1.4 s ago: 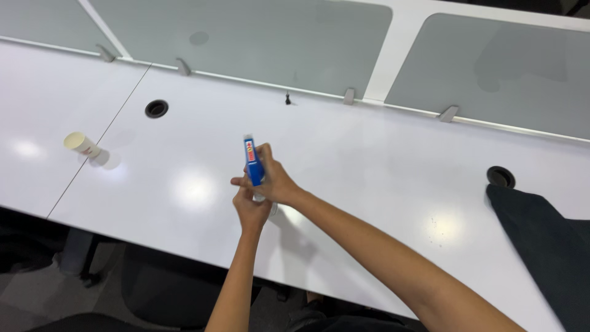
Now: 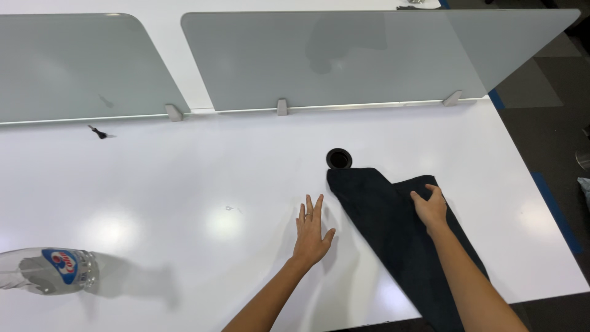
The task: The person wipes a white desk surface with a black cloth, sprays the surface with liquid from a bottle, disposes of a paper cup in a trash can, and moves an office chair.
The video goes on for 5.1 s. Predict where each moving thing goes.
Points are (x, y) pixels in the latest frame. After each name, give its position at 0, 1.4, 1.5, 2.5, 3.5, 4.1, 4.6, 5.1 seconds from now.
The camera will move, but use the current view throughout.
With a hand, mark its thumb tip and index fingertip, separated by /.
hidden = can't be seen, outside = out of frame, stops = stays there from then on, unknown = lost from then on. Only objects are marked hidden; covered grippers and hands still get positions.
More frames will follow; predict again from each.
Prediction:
black cloth: (406, 235) (373, 184) (342, 197) (345, 165) (279, 135) (308, 152) (253, 140) (263, 160)
left hand: (333, 232)/(321, 196) (294, 166)/(314, 163) (261, 175)/(282, 172) (217, 166)/(198, 152) (216, 161)/(202, 147) (215, 159)/(200, 146) (214, 161)/(200, 149) (202, 159)/(186, 150)
right hand: (413, 194)/(428, 187) (311, 148)/(316, 117) (282, 162)/(289, 138) (299, 171)/(311, 145) (254, 136)/(253, 113) (287, 129)/(300, 109) (227, 150)/(232, 123) (241, 172)/(241, 144)

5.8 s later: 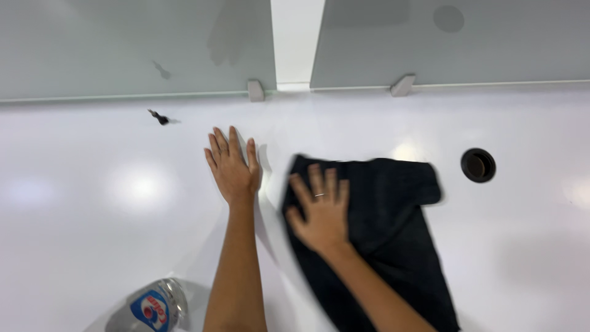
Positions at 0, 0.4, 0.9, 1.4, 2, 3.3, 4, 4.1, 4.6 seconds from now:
black cloth: (373, 235) (380, 251) (427, 246) (395, 274) (439, 267) (375, 193) (410, 262) (425, 264) (479, 238)
left hand: (252, 141)/(230, 128) (257, 153)/(241, 136) (270, 229)/(262, 212) (269, 226)/(265, 208) (272, 224)/(264, 208) (265, 219)/(258, 201) (275, 222)/(260, 203) (274, 223)/(260, 204) (271, 236)/(253, 216)
right hand: (290, 211)/(295, 176) (308, 247)/(305, 212) (356, 224)/(360, 198) outside/(325, 323) (364, 300)/(350, 273) (287, 197)/(274, 170) outside outside/(356, 322) (411, 236)/(411, 208)

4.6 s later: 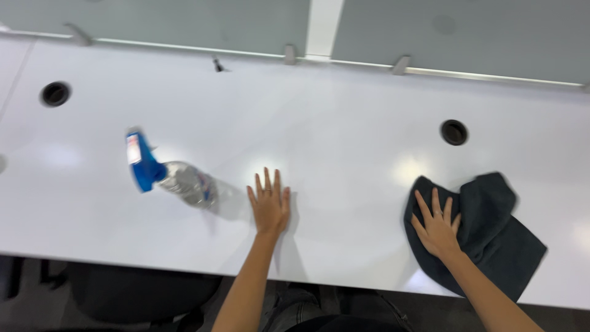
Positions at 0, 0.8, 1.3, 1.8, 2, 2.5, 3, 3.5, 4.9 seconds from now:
black cloth: (473, 235) (355, 211) outside stops
black mesh-back office chair: (138, 300) (138, 300) outside outside outside outside outside outside outside
left hand: (288, 189)/(275, 170) outside/(122, 325) outside outside outside outside outside outside outside
right hand: (410, 219)/(415, 194) (293, 211)/(283, 186) outside outside outside outside outside/(156, 324) (191, 307)/(160, 313) outside

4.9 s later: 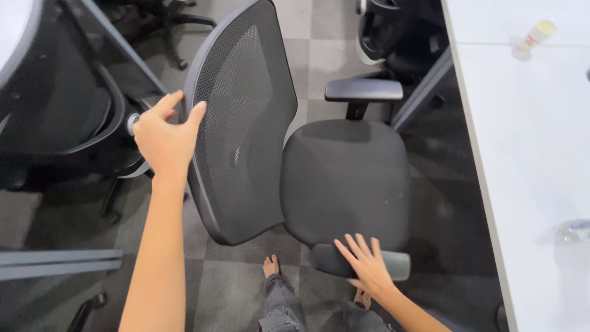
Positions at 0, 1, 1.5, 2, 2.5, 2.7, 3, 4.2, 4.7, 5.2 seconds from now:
clear spray bottle with blue trigger: (576, 231) (576, 231) (576, 231) (576, 231) (576, 231) (576, 231) (576, 231) outside outside outside
black mesh-back office chair: (290, 161) (234, 150) (238, 140) (226, 170) (226, 170) (226, 170) (226, 170) hidden hidden hidden
left hand: (200, 113)/(177, 95) (88, 116)/(63, 97) (108, 115)/(95, 106) (309, 201)/(292, 169) (450, 251)/(430, 208) (499, 269)/(480, 227) (502, 284)/(501, 243) outside outside outside
right hand: (349, 281)/(337, 241) (318, 244)/(283, 219) (314, 199)/(294, 159) (339, 212)/(334, 175) (506, 280)/(523, 270) (557, 290)/outside outside outside outside outside

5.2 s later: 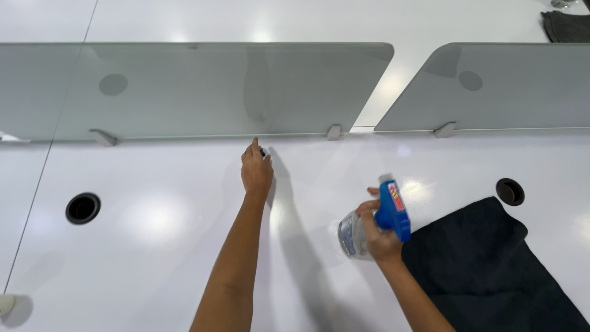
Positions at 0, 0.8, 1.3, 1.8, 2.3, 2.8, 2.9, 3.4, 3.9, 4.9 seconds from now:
clear spray bottle with blue trigger: (371, 226) (385, 215) (391, 225) (371, 227) (319, 250) (217, 282) (202, 277) (144, 264) (141, 266) (294, 289)
small black thumbscrew: (262, 151) (349, 125) (350, 124) (352, 136) stops
left hand: (269, 159)/(255, 140) (340, 132)/(340, 129) (345, 131)/(343, 117) (260, 236)/(241, 221) (240, 266)/(222, 249) (178, 240)/(156, 219) (173, 238)/(150, 216) (171, 241)/(147, 219) (168, 243)/(145, 222) (171, 242)/(149, 225)
right hand: (366, 207)/(364, 207) (368, 209)/(376, 196) (363, 221)/(365, 219) (354, 208)/(359, 199) (308, 207)/(316, 198) (199, 231)/(212, 231) (184, 228)/(198, 228) (140, 218)/(155, 219) (149, 209)/(163, 211) (293, 225)/(299, 229)

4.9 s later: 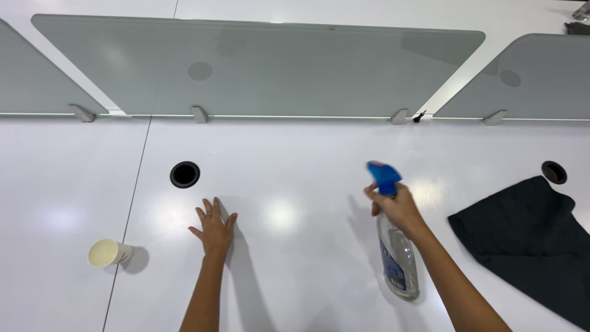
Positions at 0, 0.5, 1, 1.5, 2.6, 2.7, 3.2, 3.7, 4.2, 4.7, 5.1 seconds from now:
clear spray bottle with blue trigger: (393, 236) (319, 272) (378, 304) outside outside (219, 316) (175, 229) (51, 229) (48, 224) (54, 230) (54, 230)
white paper cup: (110, 253) (110, 253) (110, 253) (110, 253) (110, 253) (110, 253) (114, 253) (66, 274) (75, 286) (121, 259) (177, 252)
left hand: (236, 215)/(215, 199) (229, 226)/(219, 213) (251, 230)/(237, 215) (259, 239)/(247, 224) (123, 285)/(89, 284) (127, 276)/(82, 277) (146, 246)/(119, 240) (111, 260)/(91, 262) (123, 273)/(103, 271) (159, 257)/(130, 243) (203, 258)/(183, 231)
right hand: (367, 193)/(371, 197) (282, 236)/(289, 238) (353, 252)/(357, 254) (390, 285)/(393, 286) (196, 308)/(209, 297) (181, 285)/(196, 277) (154, 191)/(167, 191) (42, 214)/(51, 194) (48, 233)/(59, 172) (130, 289)/(142, 217) (182, 271)/(193, 232)

